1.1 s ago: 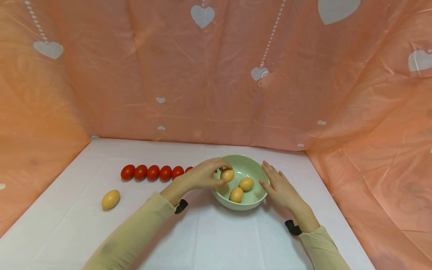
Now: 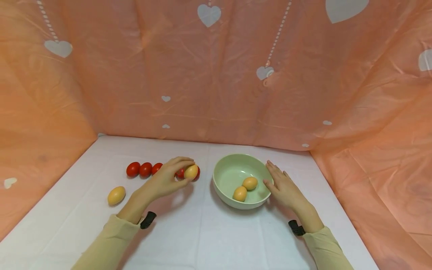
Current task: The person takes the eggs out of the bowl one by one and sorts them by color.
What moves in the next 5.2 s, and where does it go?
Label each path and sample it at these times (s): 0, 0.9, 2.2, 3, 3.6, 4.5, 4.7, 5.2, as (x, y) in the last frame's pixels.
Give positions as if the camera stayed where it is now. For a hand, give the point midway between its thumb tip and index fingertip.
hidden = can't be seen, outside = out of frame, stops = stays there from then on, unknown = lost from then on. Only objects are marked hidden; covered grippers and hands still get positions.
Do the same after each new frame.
yellow egg: (191, 173) (153, 188) (133, 197) (132, 197) stops
left hand: (190, 172) (152, 189) (134, 198) (135, 197) (163, 181) (215, 173) (225, 173) (238, 174)

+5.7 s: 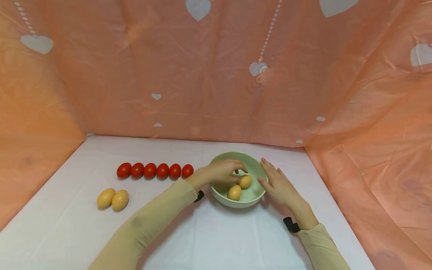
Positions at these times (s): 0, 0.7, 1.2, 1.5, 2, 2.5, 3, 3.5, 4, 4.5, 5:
yellow egg: (245, 181) (245, 180) (245, 179) (242, 177) (239, 172) (227, 168) (206, 172) (182, 181) (161, 189) (145, 197) (139, 200)
left hand: (241, 178) (245, 180) (244, 180) (242, 178) (239, 172) (227, 169) (205, 173) (182, 183) (161, 189) (144, 197) (139, 202)

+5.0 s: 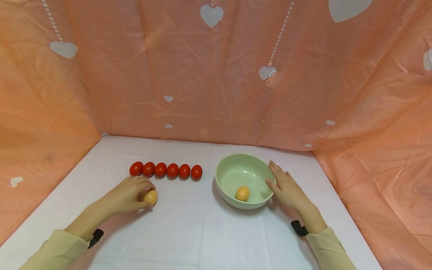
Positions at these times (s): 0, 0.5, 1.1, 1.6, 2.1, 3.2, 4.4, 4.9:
left hand: (150, 199) (147, 199) (147, 199) (163, 192) (188, 184) (236, 177) (244, 193) (244, 193)

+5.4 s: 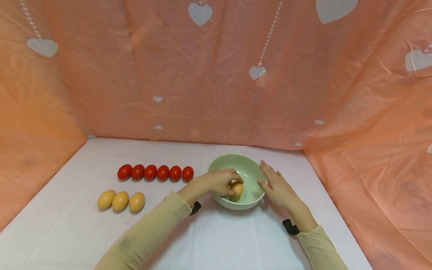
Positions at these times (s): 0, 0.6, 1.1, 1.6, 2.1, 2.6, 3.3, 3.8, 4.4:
yellow egg: (236, 190) (236, 181) (224, 178) (205, 180) (187, 184) (170, 190) (157, 201) (153, 202) (153, 202)
left hand: (236, 189) (236, 182) (223, 180) (204, 181) (187, 186) (169, 192) (156, 202) (152, 203) (152, 204)

